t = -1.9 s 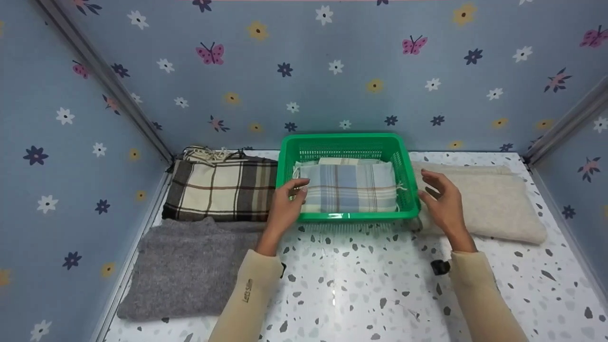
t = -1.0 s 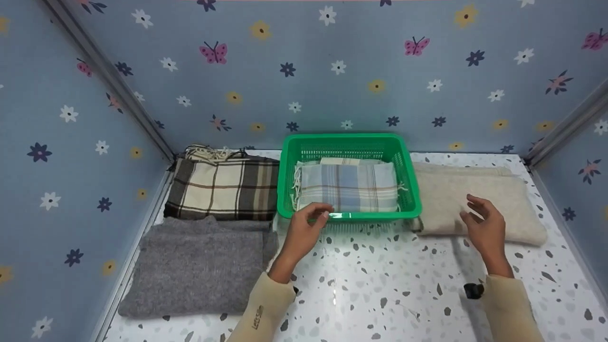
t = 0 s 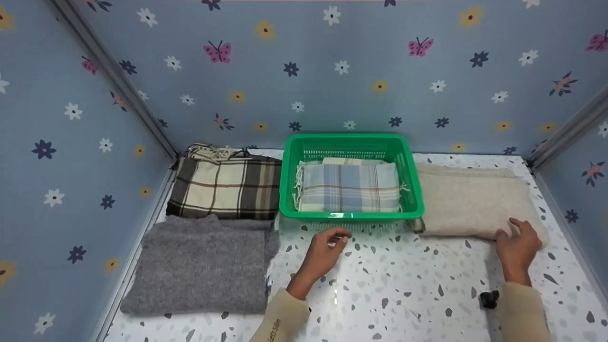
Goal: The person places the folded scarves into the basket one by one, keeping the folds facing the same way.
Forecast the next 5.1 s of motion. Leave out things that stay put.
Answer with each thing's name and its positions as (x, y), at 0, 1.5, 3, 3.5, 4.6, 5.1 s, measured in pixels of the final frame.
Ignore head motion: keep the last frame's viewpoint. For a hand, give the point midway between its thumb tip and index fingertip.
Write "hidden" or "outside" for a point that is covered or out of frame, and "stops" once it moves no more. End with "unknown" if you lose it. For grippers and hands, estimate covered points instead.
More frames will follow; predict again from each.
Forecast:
left hand: (343, 231) (365, 238) (380, 242) stops
right hand: (501, 220) (524, 228) (517, 234) (516, 235) (514, 242) (513, 245)

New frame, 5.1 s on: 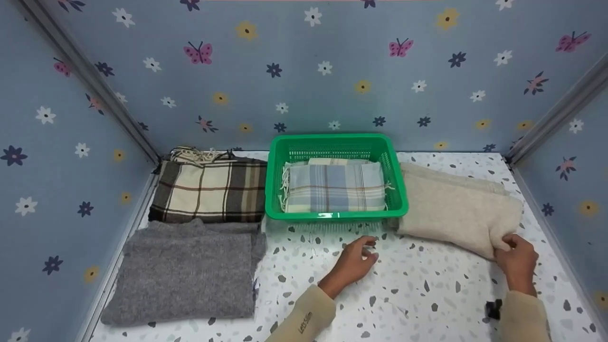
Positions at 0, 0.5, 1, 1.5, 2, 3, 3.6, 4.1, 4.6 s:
folded beige wool scarf: (459, 211) (459, 213) (459, 214) (458, 217) (459, 221) (459, 227) (458, 234) (457, 239) (457, 245)
left hand: (370, 242) (372, 242) (374, 241) (376, 239) (378, 236) (382, 235) (384, 237) (389, 244) (392, 255)
right hand: (494, 239) (492, 243) (492, 248) (491, 252) (492, 256) (491, 265) (492, 275) (495, 278) (496, 280)

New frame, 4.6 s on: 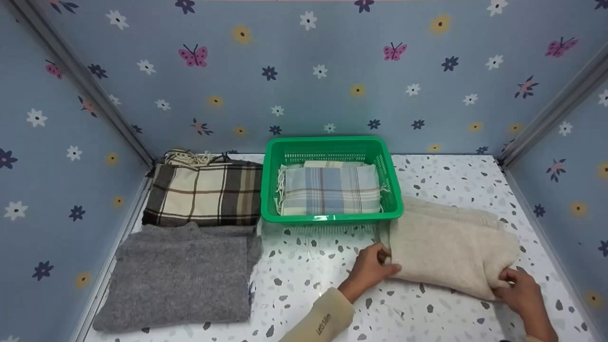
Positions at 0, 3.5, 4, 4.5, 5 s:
folded beige wool scarf: (451, 247) (441, 268) stops
left hand: (388, 257) (383, 287) (375, 249) (375, 241) (379, 245)
right hand: (490, 281) (488, 297) (496, 258) (486, 241) (479, 243)

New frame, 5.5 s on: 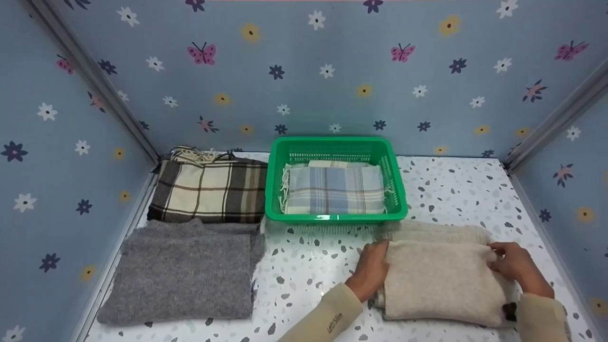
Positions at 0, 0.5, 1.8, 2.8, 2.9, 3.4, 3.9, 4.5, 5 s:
folded beige wool scarf: (443, 273) (440, 277) (438, 283) (434, 286) (433, 286) (429, 288) (425, 291) (419, 292) (412, 292)
left hand: (381, 251) (378, 255) (377, 248) (374, 247) (374, 247) (369, 251) (365, 252) (355, 255) (348, 258)

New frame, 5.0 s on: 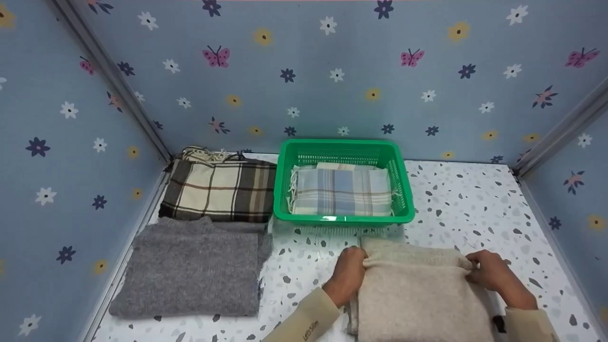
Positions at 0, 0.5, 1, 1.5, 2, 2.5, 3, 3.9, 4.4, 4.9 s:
folded beige wool scarf: (418, 295) (410, 296) (403, 296) (395, 295) (388, 295) (381, 293) (376, 291) (368, 289) (363, 287) (359, 286)
left hand: (355, 259) (347, 259) (340, 258) (333, 258) (325, 256) (318, 256) (315, 254) (307, 252) (302, 253) (299, 249)
right hand: (457, 267) (453, 268) (446, 267) (436, 264) (428, 263) (422, 264) (418, 262) (409, 259) (404, 257) (400, 256)

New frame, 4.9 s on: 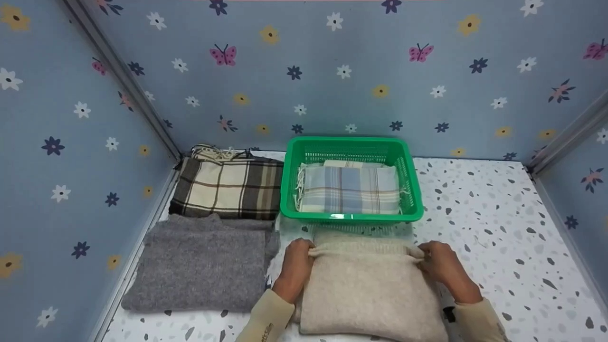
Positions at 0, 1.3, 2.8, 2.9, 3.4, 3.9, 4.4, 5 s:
folded beige wool scarf: (367, 284) (359, 283) (353, 283) stops
left hand: (306, 247) (298, 246) (291, 245) (291, 244) (290, 245) (295, 248) stops
right hand: (408, 254) (399, 254) (393, 252) stops

